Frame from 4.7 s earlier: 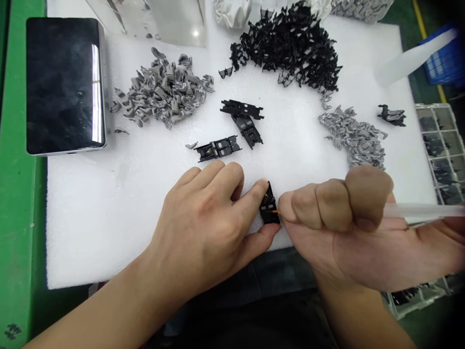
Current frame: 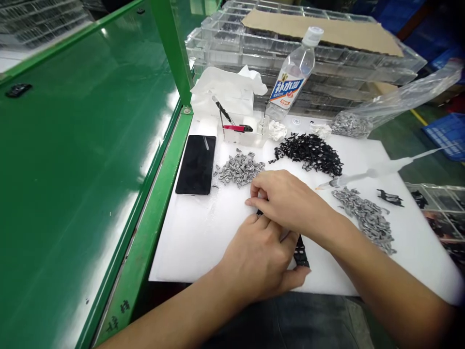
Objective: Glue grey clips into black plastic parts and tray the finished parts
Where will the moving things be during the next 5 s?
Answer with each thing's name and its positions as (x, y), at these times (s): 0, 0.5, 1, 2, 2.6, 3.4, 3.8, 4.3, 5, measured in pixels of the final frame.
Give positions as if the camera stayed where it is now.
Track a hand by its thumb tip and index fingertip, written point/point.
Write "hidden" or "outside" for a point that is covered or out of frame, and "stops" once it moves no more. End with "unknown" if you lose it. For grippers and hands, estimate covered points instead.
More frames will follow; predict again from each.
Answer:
small grey clip: (281, 220) (315, 242) (317, 246) (303, 251) stops
small grey clip: hidden hidden hidden hidden hidden (331, 250) (327, 250) (321, 248) (312, 256)
left hand: (307, 269)/(294, 239) (304, 266)/(297, 235) (303, 266)/(298, 233) (306, 261)/(298, 232) (301, 263)/(297, 232) (310, 270)/(300, 230) (309, 270)/(300, 231) (308, 269)/(298, 231) (303, 262)/(296, 236)
right hand: (250, 198)/(259, 202) (325, 250)/(324, 248) (329, 250)/(322, 243) (315, 257)/(315, 257) (370, 251)/(372, 241) (336, 261)/(339, 259) (339, 258)/(334, 249) (331, 255)/(329, 248) (326, 262)/(321, 253)

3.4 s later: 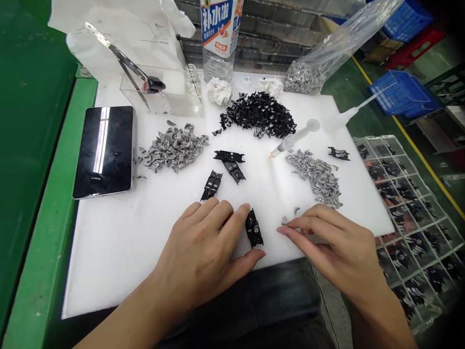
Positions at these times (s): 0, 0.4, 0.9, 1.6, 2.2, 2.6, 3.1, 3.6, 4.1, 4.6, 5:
small grey clip: (284, 220) (280, 221) (273, 221) (263, 233) (250, 230) (250, 232) (251, 229) (251, 226) (252, 223) (255, 222) hidden
left hand: (260, 249)/(249, 209) (260, 249)/(249, 210) (259, 249)/(248, 210) (254, 242)/(248, 215) (255, 240)/(249, 215) (255, 243)/(249, 216) (254, 246)/(247, 215) (239, 245)/(261, 207) (242, 236)/(250, 232) (242, 235)/(252, 228) (241, 234)/(255, 225)
right hand: (288, 230)/(290, 228) (291, 226)/(285, 219) (283, 226)/(280, 220) (278, 235)/(269, 229) (265, 236)/(251, 230) (266, 248)/(254, 237) (262, 249)/(251, 236) (278, 233)/(272, 206) (272, 230)/(262, 215) (273, 229)/(272, 228) (274, 232)/(276, 230)

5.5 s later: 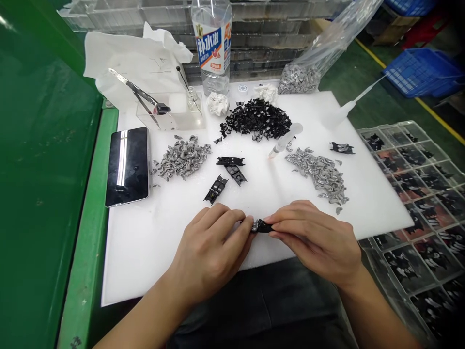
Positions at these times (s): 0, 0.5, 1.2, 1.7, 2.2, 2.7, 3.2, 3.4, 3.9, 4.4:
black plastic part: (259, 226) (259, 227) (350, 165) (352, 158) stops
black plastic part: (216, 189) (216, 189) (216, 189) (235, 205) (252, 222) (248, 233) (244, 225) (248, 225) stops
small black plastic insert: hidden hidden hidden hidden hidden hidden hidden (273, 124) (291, 230) (285, 234)
left hand: (246, 234)/(256, 220) (243, 233)/(256, 225) (244, 230)/(255, 209) (223, 216)/(240, 195) (236, 226)/(253, 215) (228, 223)/(252, 222) (250, 234)/(241, 216) (249, 237)/(251, 214) (243, 233)/(256, 214) (244, 235)/(253, 215)
right hand: (275, 234)/(273, 231) (274, 235)/(271, 233) (361, 182)/(371, 170) (351, 168)/(360, 157) (365, 108)/(375, 99) (269, 140)/(255, 143) (261, 136)/(258, 144) (284, 123)/(280, 129) (285, 237)/(282, 228) (299, 240)/(279, 232)

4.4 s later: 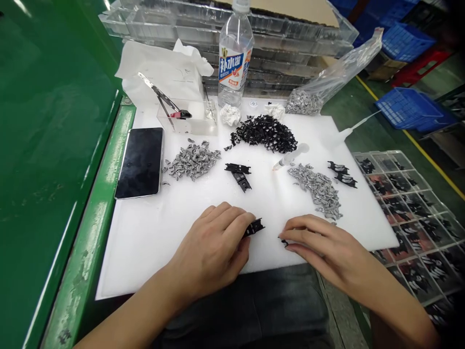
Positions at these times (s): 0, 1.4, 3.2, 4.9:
translucent glue bottle with long nozzle: (336, 139) (336, 139) hidden (330, 197)
small black plastic insert: (284, 241) hidden hidden (265, 221)
left hand: (246, 239)/(257, 220) (257, 241)/(249, 221) (252, 225)/(253, 242) (257, 231)/(260, 247)
right hand: (297, 249)/(279, 239) (269, 237)/(259, 224) unknown

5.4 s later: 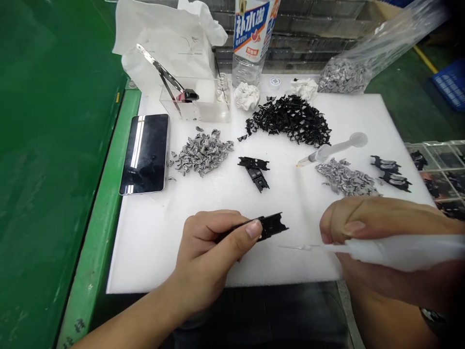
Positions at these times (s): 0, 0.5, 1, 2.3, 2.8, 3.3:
black plastic part: (263, 228) (264, 229) (265, 231) (266, 232) (275, 244) (272, 247)
translucent glue bottle with long nozzle: (399, 232) (400, 245) (398, 244) hidden (385, 127) hidden
left hand: (259, 224)/(246, 260) (260, 225)/(248, 260) (264, 226)/(250, 264) (263, 229)/(250, 261) (277, 245)/(274, 264) (276, 252)/(273, 272)

